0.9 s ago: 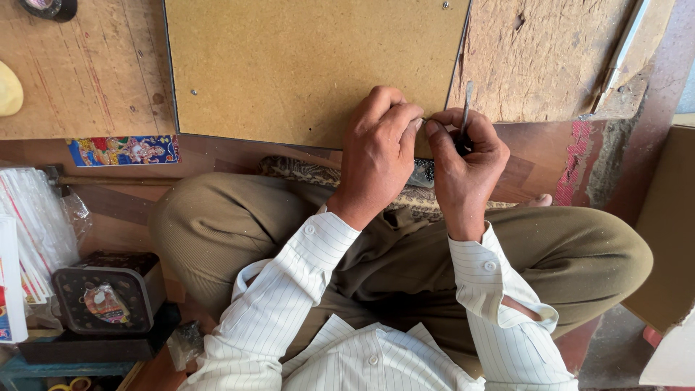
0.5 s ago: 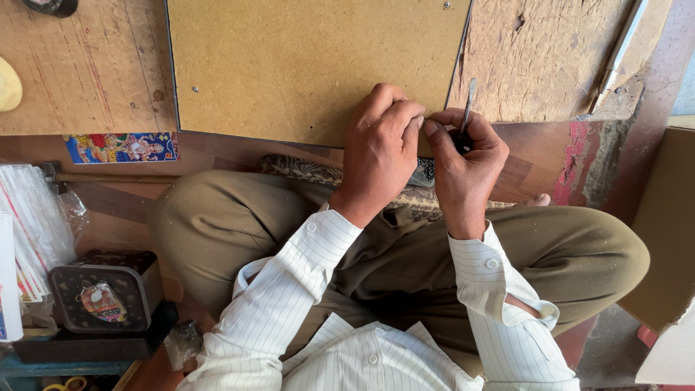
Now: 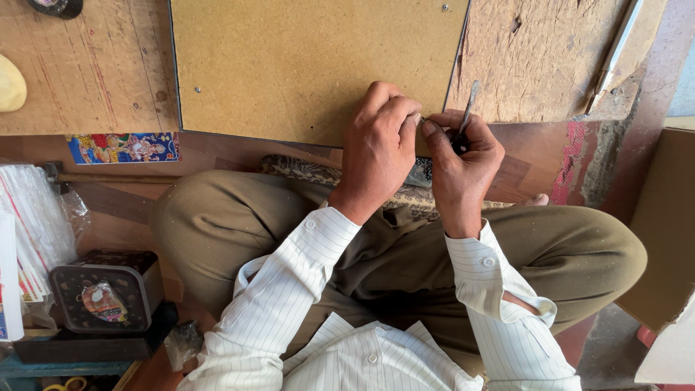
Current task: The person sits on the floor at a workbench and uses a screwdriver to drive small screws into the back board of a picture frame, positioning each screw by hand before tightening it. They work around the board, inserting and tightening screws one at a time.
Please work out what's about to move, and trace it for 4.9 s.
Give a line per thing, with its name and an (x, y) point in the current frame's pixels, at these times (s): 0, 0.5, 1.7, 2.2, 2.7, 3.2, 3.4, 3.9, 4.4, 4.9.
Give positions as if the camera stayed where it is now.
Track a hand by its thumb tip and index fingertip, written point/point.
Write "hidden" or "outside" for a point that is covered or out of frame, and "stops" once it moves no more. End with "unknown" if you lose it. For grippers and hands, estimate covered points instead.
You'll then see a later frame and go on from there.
black-handled flat screwdriver: (464, 125) (463, 125) (464, 115) (479, 114) (468, 154) (458, 152) stops
left hand: (415, 114)/(414, 111) (417, 114)/(415, 112) (421, 103)/(418, 105) (418, 104)/(424, 99) (425, 104)/(428, 106) stops
right hand: (428, 124)/(435, 120) (431, 124)/(435, 120) (432, 115)/(435, 113) (445, 125)/(459, 102) (466, 167)/(470, 149) (456, 160)/(457, 144) (454, 162)/(454, 145) (454, 163)/(453, 146) (451, 156)/(451, 144) (456, 153)/(454, 142)

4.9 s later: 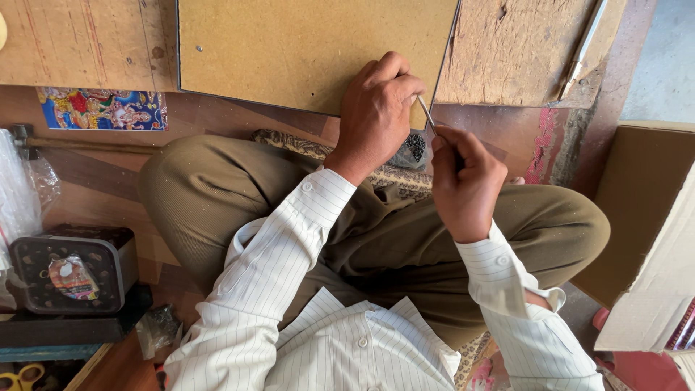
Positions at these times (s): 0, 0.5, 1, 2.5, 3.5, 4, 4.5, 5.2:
black-handled flat screwdriver: (441, 136) (448, 128) (454, 121) (467, 115) (466, 110) (469, 106) (489, 79) (463, 78)
small metal screw: (418, 96) (422, 91) (425, 86) (430, 88) stops
left hand: (414, 90)/(419, 93) (418, 86)/(423, 91) (420, 87)/(425, 88) (418, 89)/(431, 86) (418, 85)/(431, 80) (430, 84)/(432, 81) (418, 81)/(417, 78) (418, 85)/(419, 82)
right hand: (441, 139)/(439, 128) (447, 134)/(449, 116) (461, 117)/(454, 115) (470, 103)/(457, 113) (460, 107)/(456, 101) (467, 90)/(454, 103) (456, 92)/(461, 80) (448, 91)/(447, 81)

